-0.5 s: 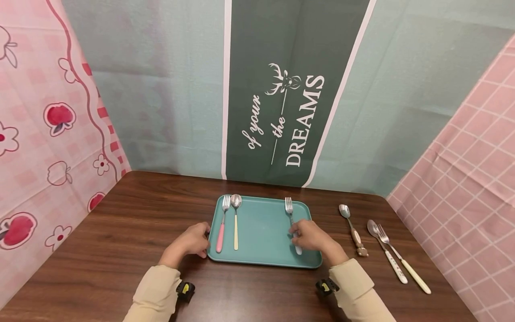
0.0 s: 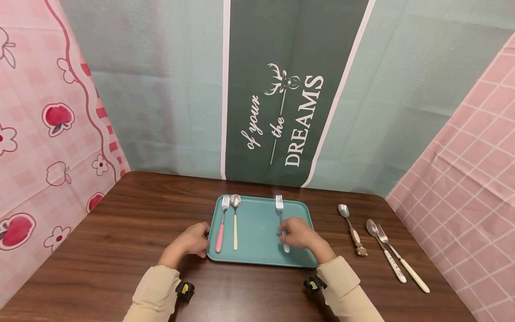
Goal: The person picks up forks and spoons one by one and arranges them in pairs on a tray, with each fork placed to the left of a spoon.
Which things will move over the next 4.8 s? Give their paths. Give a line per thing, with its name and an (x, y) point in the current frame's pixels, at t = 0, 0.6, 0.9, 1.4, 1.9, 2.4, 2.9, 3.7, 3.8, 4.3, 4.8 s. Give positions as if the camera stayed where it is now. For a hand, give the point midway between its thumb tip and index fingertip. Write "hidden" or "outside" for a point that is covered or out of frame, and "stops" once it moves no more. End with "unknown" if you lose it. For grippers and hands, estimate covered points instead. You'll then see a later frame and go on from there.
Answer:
fork with light blue handle: (282, 224) (269, 225) (263, 224) stops
right hand: (286, 237) (270, 238) (264, 239) (261, 240) (260, 239) (264, 238) (269, 237) (290, 241) (292, 241) (304, 242) (317, 241)

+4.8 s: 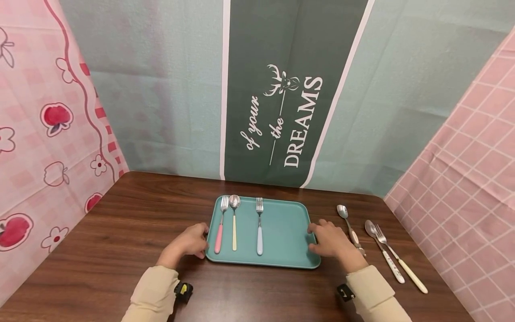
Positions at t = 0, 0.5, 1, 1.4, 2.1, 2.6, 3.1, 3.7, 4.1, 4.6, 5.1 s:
spoon with brown bear handle: (352, 231) (352, 231) (352, 231) (352, 231) (350, 227) (352, 228) (351, 229) (347, 229) (341, 229) (335, 229) (324, 228)
right hand: (316, 242) (328, 241) (341, 240) (348, 240) (355, 237) (357, 238) (353, 238) (348, 238) (342, 237) (336, 236) (323, 236)

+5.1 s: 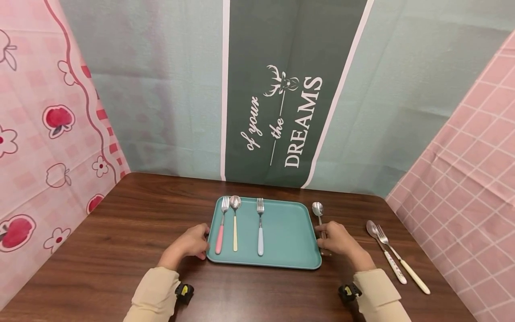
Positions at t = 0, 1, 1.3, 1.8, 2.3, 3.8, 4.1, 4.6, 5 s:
spoon with brown bear handle: (322, 229) (302, 228) (294, 228) (288, 229) (281, 229) (274, 228) stops
right hand: (324, 236) (304, 236) (296, 236) (288, 239) (282, 239) (274, 235) (274, 238) (275, 236) (279, 237)

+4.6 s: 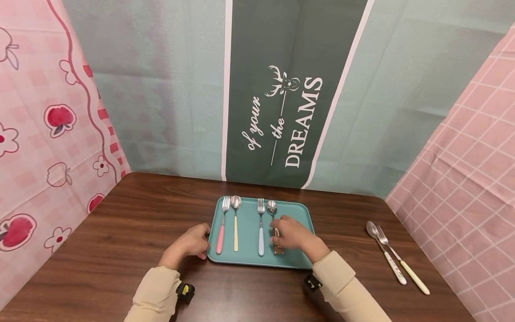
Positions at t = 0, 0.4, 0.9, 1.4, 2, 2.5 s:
right hand: (276, 236) (279, 236) (289, 237) (309, 241) (333, 245) (351, 248)

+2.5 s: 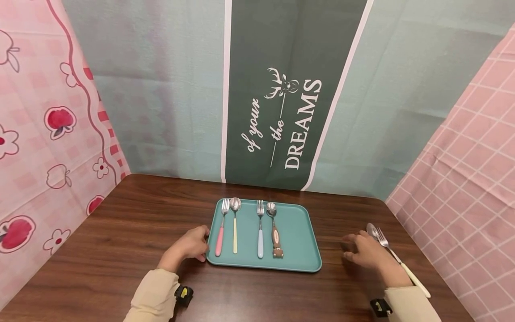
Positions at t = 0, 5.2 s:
fork with pale yellow handle: (402, 262) (372, 247)
right hand: (351, 250) (380, 252)

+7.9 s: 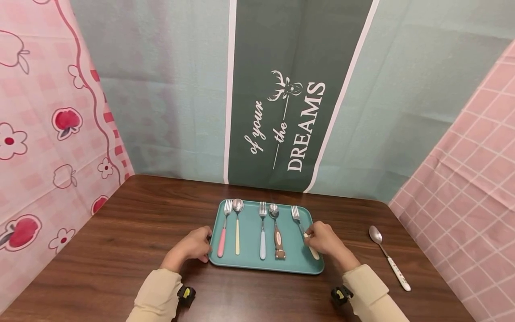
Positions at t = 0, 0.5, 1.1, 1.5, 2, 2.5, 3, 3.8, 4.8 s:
right hand: (312, 242) (305, 243) (306, 247) (304, 247) (305, 240) (307, 241) (310, 243) (330, 248) (357, 256)

